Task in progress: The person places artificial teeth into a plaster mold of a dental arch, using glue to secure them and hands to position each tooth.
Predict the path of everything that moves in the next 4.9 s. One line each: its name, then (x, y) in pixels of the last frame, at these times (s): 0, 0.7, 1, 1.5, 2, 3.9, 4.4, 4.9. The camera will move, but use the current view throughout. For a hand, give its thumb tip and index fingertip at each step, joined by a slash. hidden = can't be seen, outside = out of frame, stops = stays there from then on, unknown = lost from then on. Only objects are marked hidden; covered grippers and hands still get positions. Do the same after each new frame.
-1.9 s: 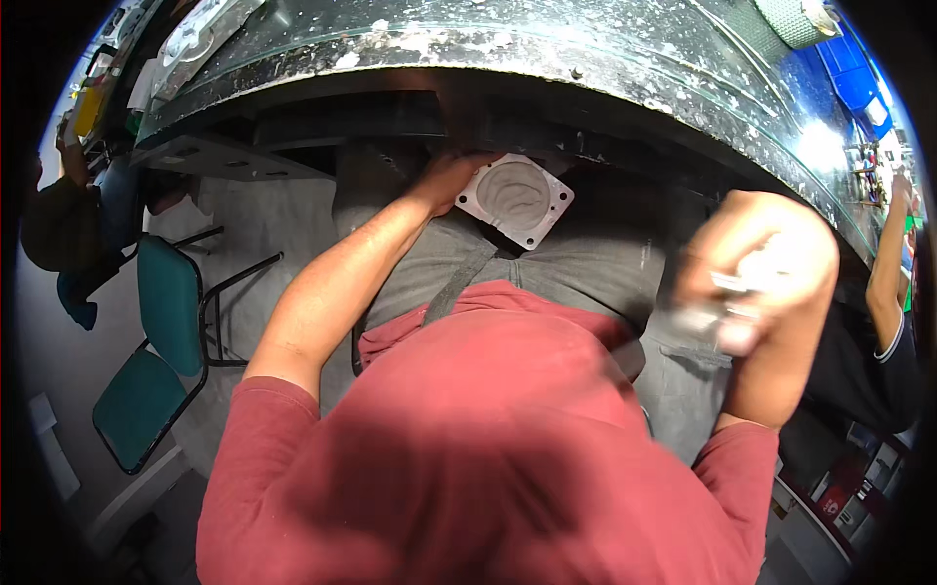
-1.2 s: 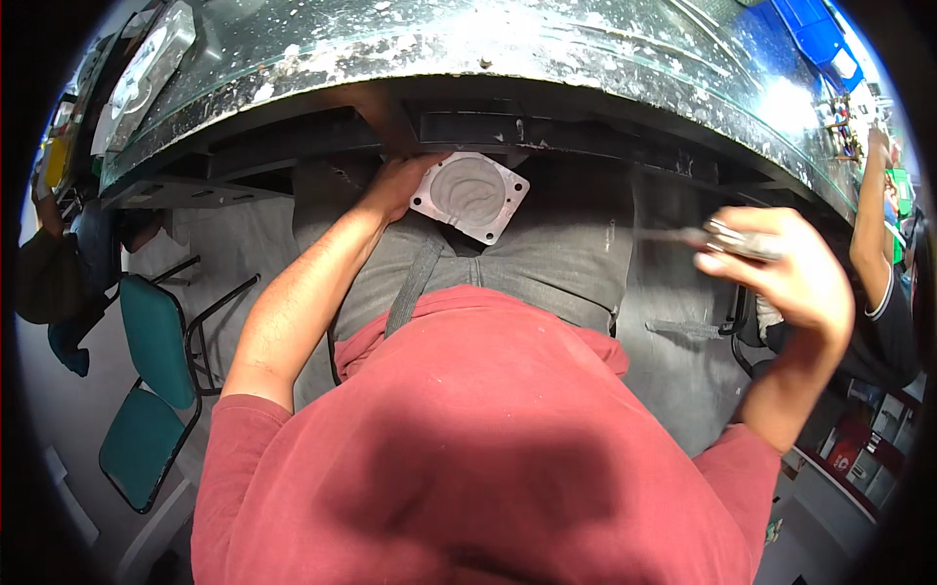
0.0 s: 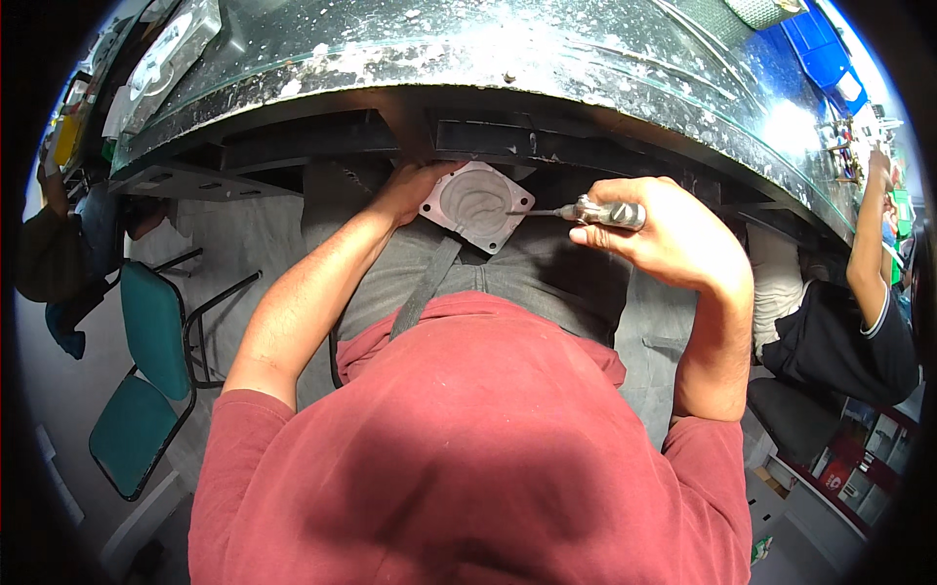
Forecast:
metal flask with white plaster mold: (477, 206) (476, 205) (479, 208) (372, 131) outside outside stops
metal air blow gun: (602, 214) (630, 211) (637, 246) (844, 301) (758, 282) (716, 218) stops
left hand: (463, 162)/(457, 158) (461, 160)/(459, 157) (474, 196)/(465, 171) (216, 111)/(265, 52) outside unknown
right hand: (580, 241)/(596, 227) (604, 240)/(624, 228) (619, 285)/(632, 259) (851, 346)/(826, 289) (767, 285)/(752, 268) unknown

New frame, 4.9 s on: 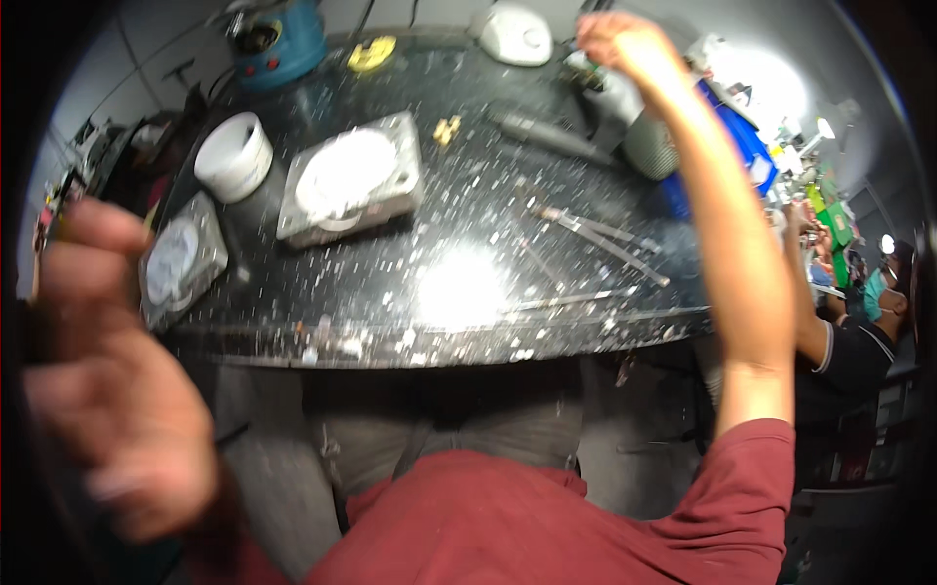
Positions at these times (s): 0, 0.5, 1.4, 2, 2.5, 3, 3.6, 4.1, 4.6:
white paper tissue: hidden (572, 56) (575, 33) (590, 42) (571, 56) (497, 25) (464, 68) (444, 74) (511, 47)
small white glue bottle: hidden hidden hidden hidden (642, 61) hidden hidden hidden (590, 53)
green glue cap: hidden hidden (611, 21) outside (650, 14) (653, 2) (506, 27) hidden hidden
left hand: (118, 494)/(69, 337) (371, 301)/(307, 185) (354, 281)/(308, 186) (592, 20)/(582, 13) (596, 15)/(593, 20) outside (504, 31)/(489, 19) (471, 23)/(469, 8) (554, 22)/outside
right hand: (586, 46)/(574, 35) (585, 48)/(592, 46) (601, 18)/(609, 24) outside (652, 12)/(634, 10) (658, 3)/outside (571, 58)/(571, 55) (588, 77)/(590, 73) (604, 44)/(591, 39)

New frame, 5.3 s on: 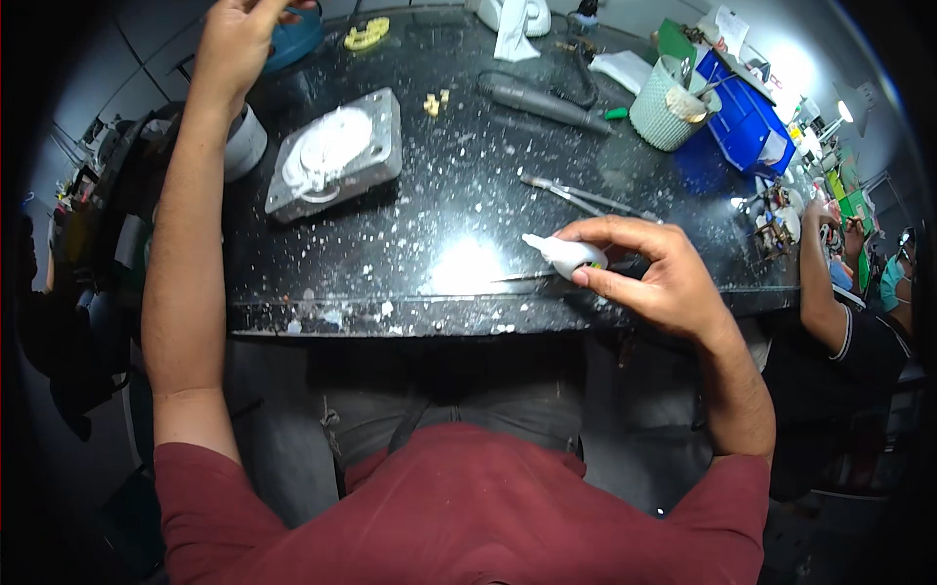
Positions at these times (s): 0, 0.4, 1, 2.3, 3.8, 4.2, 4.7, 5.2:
metal flask with white plaster mold: (335, 154) (335, 154) (335, 154) (337, 153) (356, 182) stops
small white glue bottle: (568, 256) (536, 268) (574, 268) (694, 187) hidden hidden hidden (691, 177)
small artificial tooth: hidden hidden hidden hidden (515, 102) (570, 128) (520, 116) (371, 135)
left hand: outside (321, 39)/(334, 46) (352, 78)/(354, 67) (308, 220)/(318, 118) (339, 245)/(332, 122) unknown
right hand: (583, 278)/(567, 239) (552, 288)/(537, 251) (594, 285)/(571, 253) (691, 197)/(700, 181) (513, 104)/(509, 83) (561, 135)/(568, 121) (527, 106)/(520, 100) (386, 132)/(384, 116)

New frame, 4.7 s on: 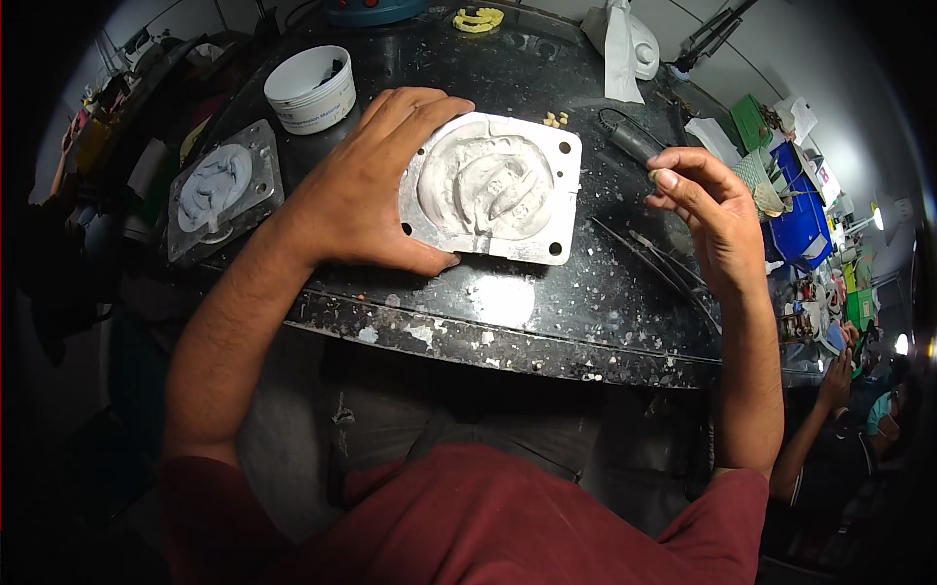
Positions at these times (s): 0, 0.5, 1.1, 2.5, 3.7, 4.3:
metal flask with white plaster mold: (489, 187) (489, 189) (493, 190) (471, 190) (458, 208) (457, 217)
small artificial tooth: (653, 174) (513, 141) (514, 145) (477, 149) (435, 169) (429, 185)
left hand: (431, 245)/(467, 108) (435, 244)/(469, 107) (439, 243)/(471, 107) (404, 253)/(477, 157) (419, 291)/(422, 135) (420, 252)/(379, 169)
right hand: (667, 170)/(655, 158) (529, 144)/(529, 125) (518, 138)/(526, 124) (612, 181)/(605, 162) (591, 137)/(587, 127) (546, 115)/(537, 108)

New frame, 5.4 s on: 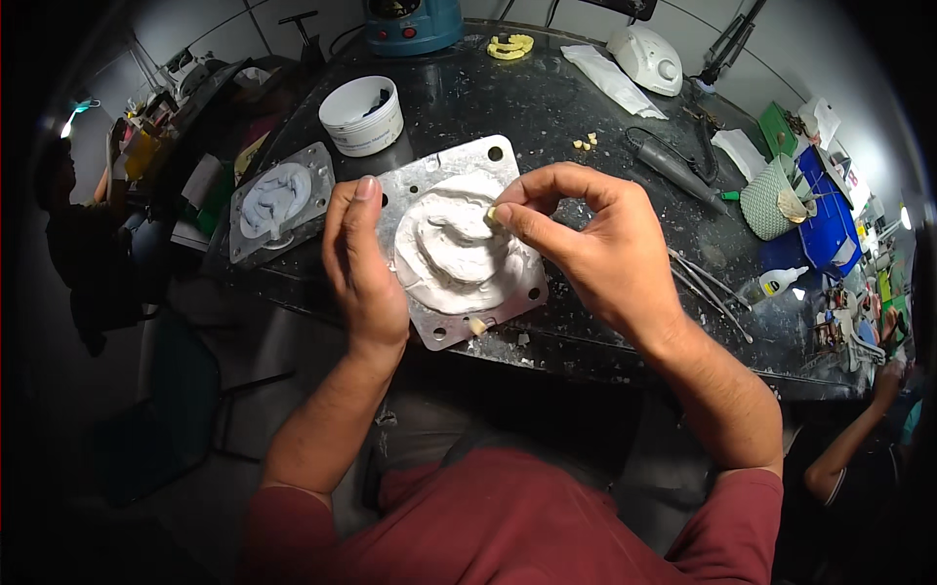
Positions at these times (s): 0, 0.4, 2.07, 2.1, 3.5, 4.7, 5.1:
metal flask with white plaster mold: (458, 243) (448, 217) (462, 233) (463, 234) (460, 248) (464, 250) (455, 247)
small artificial tooth: (477, 326) (536, 332) hidden hidden hidden hidden hidden
small artificial tooth: (492, 214) (667, 284) (485, 184) (475, 186) (460, 188) (467, 203) (451, 200)
left hand: (361, 182)/(389, 208) (367, 154)/(406, 152) (370, 169)/(396, 180) (371, 170)/(396, 181) (503, 139)/(507, 169) (483, 110)/(502, 147) (460, 154)/(507, 161)
right hand: (512, 213)/(515, 208) (678, 292)/(673, 274) (499, 187)/(502, 176) (493, 188)/(498, 177) (489, 191)/(468, 171) (492, 159)/(487, 153) (560, 167)/(555, 173)

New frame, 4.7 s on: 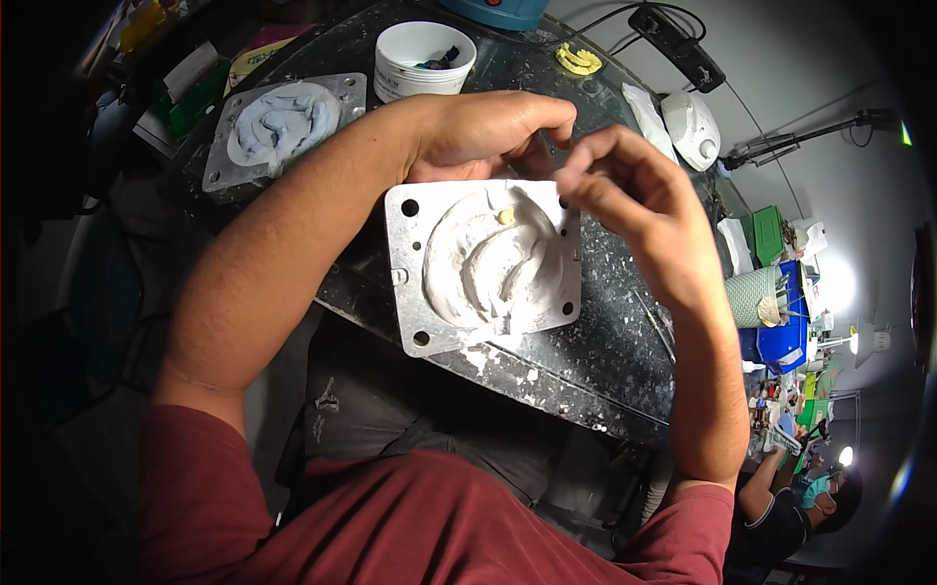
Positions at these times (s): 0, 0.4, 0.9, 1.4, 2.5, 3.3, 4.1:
small artificial tooth: hidden hidden hidden (612, 262) (504, 217) (498, 216) hidden
left hand: (566, 129)/(565, 175) (530, 167)/(558, 187) (479, 209)/(557, 188) (498, 207)/(553, 177) (551, 116)/(556, 164) (545, 122)/(547, 165) (428, 179)/(439, 172)
right hand: (573, 194)/(566, 183) (628, 229)/(611, 227) (629, 267)/(615, 267) (620, 270)/(617, 253) (527, 228)/(529, 192) (566, 238)/(566, 190) (523, 219)/(513, 201)

